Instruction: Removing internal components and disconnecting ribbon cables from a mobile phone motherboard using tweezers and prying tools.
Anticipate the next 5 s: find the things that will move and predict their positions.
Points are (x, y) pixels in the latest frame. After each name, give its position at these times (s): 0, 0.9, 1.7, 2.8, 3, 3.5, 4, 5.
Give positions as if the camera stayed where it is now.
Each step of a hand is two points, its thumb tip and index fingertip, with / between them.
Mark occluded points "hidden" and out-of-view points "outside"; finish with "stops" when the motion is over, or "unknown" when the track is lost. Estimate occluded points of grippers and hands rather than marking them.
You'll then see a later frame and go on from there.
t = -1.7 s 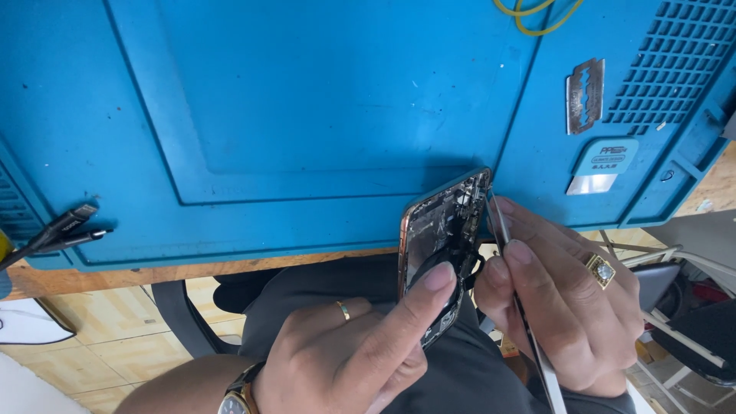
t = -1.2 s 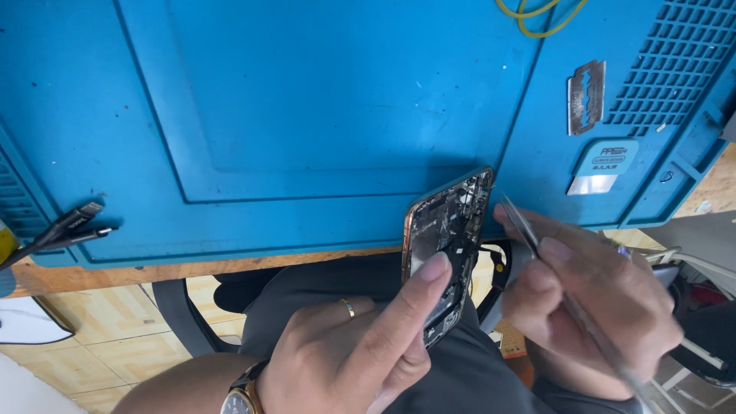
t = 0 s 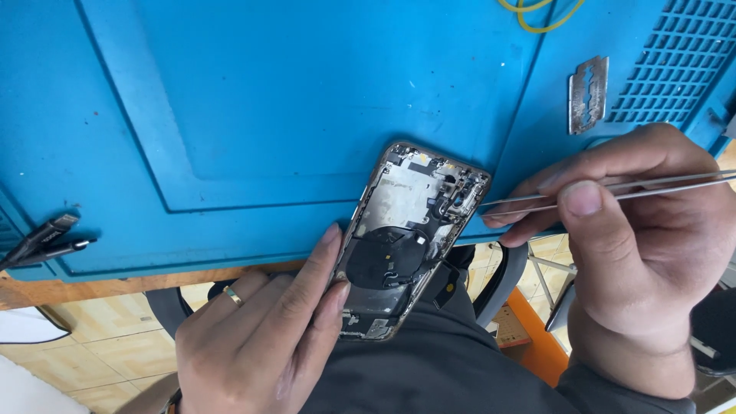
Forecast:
opened phone housing: (405, 239) (408, 234) (405, 233) (407, 231) (404, 230) (405, 228) (406, 233) (425, 246)
metal tweezers: (615, 191) (614, 122) (612, 129) (645, 270) (651, 279) (673, 278) outside (582, 278)
left hand: (345, 283)/(334, 238) (309, 262)/(366, 232) (305, 266)/(363, 228) (316, 254)/(362, 227) (322, 254)/(361, 228) (318, 255)/(360, 227) (344, 264)/(365, 232) (400, 291)/(360, 198)
right hand: (569, 183)/(556, 168) (544, 141)/(521, 157) (547, 148)/(528, 156) (667, 279)/(633, 254) (689, 291)/(647, 270) (732, 290)/(672, 263) outside/(716, 252) (527, 270)/(507, 223)

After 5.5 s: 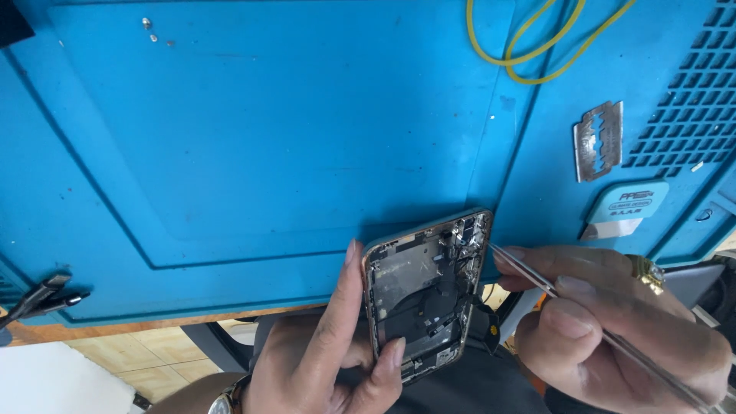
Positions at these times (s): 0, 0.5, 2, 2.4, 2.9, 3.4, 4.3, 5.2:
opened phone housing: (425, 297) (424, 297) (430, 297) (430, 299) (410, 295) (350, 262) (238, 369) (211, 362)
metal tweezers: (600, 329) (597, 326) (521, 338) (543, 339) (667, 334) outside hidden hidden
small black flex cable: hidden hidden hidden (503, 230) (515, 280) (551, 318) hidden outside
left hand: (397, 346)/(352, 252) (396, 348)/(356, 258) (397, 354)/(370, 273) (399, 359)/(374, 268) (366, 349)/(345, 264) (261, 291)/(249, 268) (152, 375)/(158, 334) (139, 365)/(142, 334)
right hand: (548, 312)/(542, 260) (549, 313)/(516, 262) (490, 329)/(505, 293) (509, 327)/(528, 299) (679, 355)/(627, 310) outside/(705, 331) unknown

